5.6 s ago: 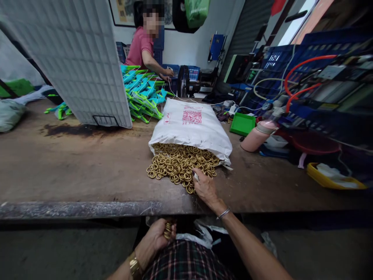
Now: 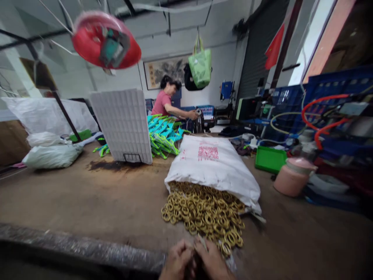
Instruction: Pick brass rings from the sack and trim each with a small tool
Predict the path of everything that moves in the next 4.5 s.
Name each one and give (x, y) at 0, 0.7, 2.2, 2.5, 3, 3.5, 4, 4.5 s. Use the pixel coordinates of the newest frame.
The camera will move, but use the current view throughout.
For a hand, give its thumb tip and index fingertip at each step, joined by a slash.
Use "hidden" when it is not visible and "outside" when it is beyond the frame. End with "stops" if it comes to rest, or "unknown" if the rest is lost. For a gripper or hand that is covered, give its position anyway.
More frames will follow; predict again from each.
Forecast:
small knife with white-wrapped handle: (202, 242) (197, 257) (193, 214) (197, 214) (203, 233) (201, 234) (198, 235) (197, 243)
small bunch of brass rings: hidden (192, 250) (175, 262) (174, 265) hidden hidden hidden hidden
brass ring: hidden hidden hidden hidden (190, 231) (191, 240) (189, 243) (186, 239)
left hand: (193, 246)/(197, 251) (192, 251)/(192, 259) (175, 250)/(178, 252) (177, 246)/(177, 253) (187, 229)/(188, 230) (190, 237)/(191, 246) (187, 239)/(189, 248) (182, 236)/(183, 245)
right hand: (193, 236)/(192, 244) (202, 264)/(194, 260) (195, 216)/(195, 215) (197, 216)/(198, 217) (195, 230)/(195, 236) (192, 230)/(195, 246) (190, 234)/(193, 244) (190, 240)/(189, 249)

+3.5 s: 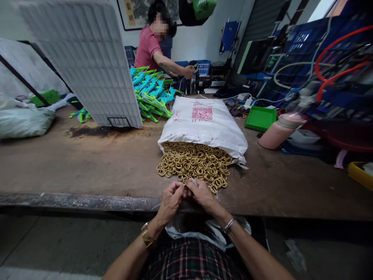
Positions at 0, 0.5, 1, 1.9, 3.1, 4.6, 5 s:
small knife with white-wrapped handle: (194, 183) (192, 183) (191, 189) (184, 193) (185, 173) (194, 179) (192, 179)
left hand: (185, 185)/(185, 192) (183, 187)/(183, 193) (178, 186)/(179, 192) (180, 189)/(179, 196) (168, 189)/(169, 195) (186, 183)/(185, 189) (183, 184)/(183, 189)
right hand: (186, 180)/(189, 191) (185, 183)/(187, 190) (184, 188)/(183, 194) (186, 197)/(182, 198) (187, 174)/(187, 174) (187, 180)/(190, 186) (186, 179)/(189, 187)

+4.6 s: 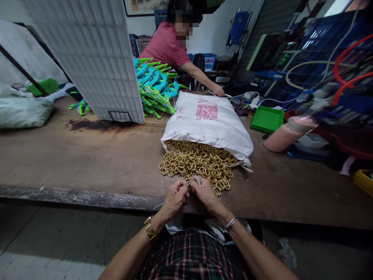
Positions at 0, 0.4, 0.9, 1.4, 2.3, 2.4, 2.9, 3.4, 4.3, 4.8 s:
small knife with white-wrapped handle: (198, 180) (196, 180) (188, 189) (186, 187) (188, 179) (188, 179) (188, 181) (193, 178) (195, 180) (186, 185)
brass ring: (189, 185) (188, 186) (183, 186) (182, 188) hidden hidden hidden hidden hidden hidden
left hand: (190, 184)/(188, 190) (187, 185)/(186, 190) (183, 183)/(182, 186) (182, 186)/(181, 192) (174, 184)/(173, 188) (175, 184)/(174, 186) (184, 180)/(183, 185) (186, 180)/(186, 186) (182, 180)/(181, 185) (180, 181)/(180, 186)
right hand: (190, 181)/(193, 187) (190, 179)/(192, 188) (191, 193)/(186, 193) (191, 190)/(187, 188) (192, 182)/(187, 179) (191, 181)/(186, 177) (186, 182)/(184, 183) (186, 178)/(188, 184) (189, 180)/(187, 183) (191, 189)/(185, 188)

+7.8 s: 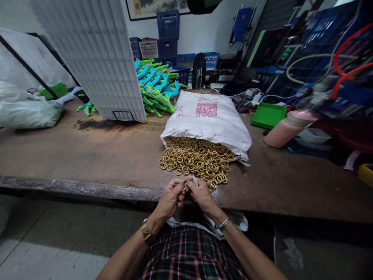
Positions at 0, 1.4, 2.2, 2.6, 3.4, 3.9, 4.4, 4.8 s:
small knife with white-wrapped handle: hidden (189, 191) (180, 179) (176, 177) (182, 180) (186, 180) (194, 183) (196, 184)
small bunch of brass rings: (182, 189) (183, 193) (170, 195) (162, 192) (161, 195) hidden hidden hidden
brass ring: hidden hidden hidden hidden hidden (179, 186) (184, 187) (188, 189)
left hand: (184, 183)/(183, 185) (185, 189)/(182, 193) (172, 187)/(171, 192) (164, 183)/(165, 185) (165, 185)/(163, 185) (177, 188)/(177, 185) (186, 187)/(186, 192) (188, 188)/(188, 193)

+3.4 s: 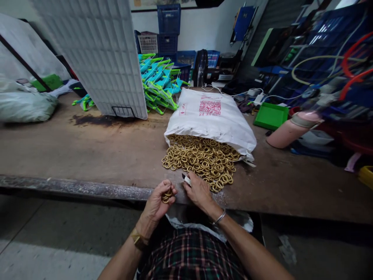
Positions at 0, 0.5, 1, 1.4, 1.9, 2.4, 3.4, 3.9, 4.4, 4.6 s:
small knife with white-wrapped handle: (186, 180) (191, 180) (200, 183) (203, 184) (205, 190) (194, 194) (195, 190) (197, 188) (187, 197) (187, 192)
small bunch of brass rings: (167, 196) hidden hidden hidden hidden hidden (178, 211) (178, 209) hidden hidden
brass ring: hidden (185, 186) (191, 187) (194, 190) (197, 189) (193, 193) (185, 195) stops
left hand: (171, 186)/(168, 185) (183, 188)/(183, 185) (193, 188)/(193, 193) (196, 189)/(195, 194) (199, 190)/(195, 194) (197, 193)/(193, 198) (185, 197)/(183, 201) (184, 194)/(183, 200) (184, 194)/(181, 199) (184, 197)/(181, 203)
right hand: (185, 182)/(187, 179) (188, 181)/(187, 182) (191, 183)/(193, 192) (195, 183)/(197, 194) (201, 189)/(199, 195) (200, 198)/(195, 194) (187, 189)/(188, 203) (189, 189)/(191, 202) (191, 202)/(185, 201) (193, 197)/(188, 196)

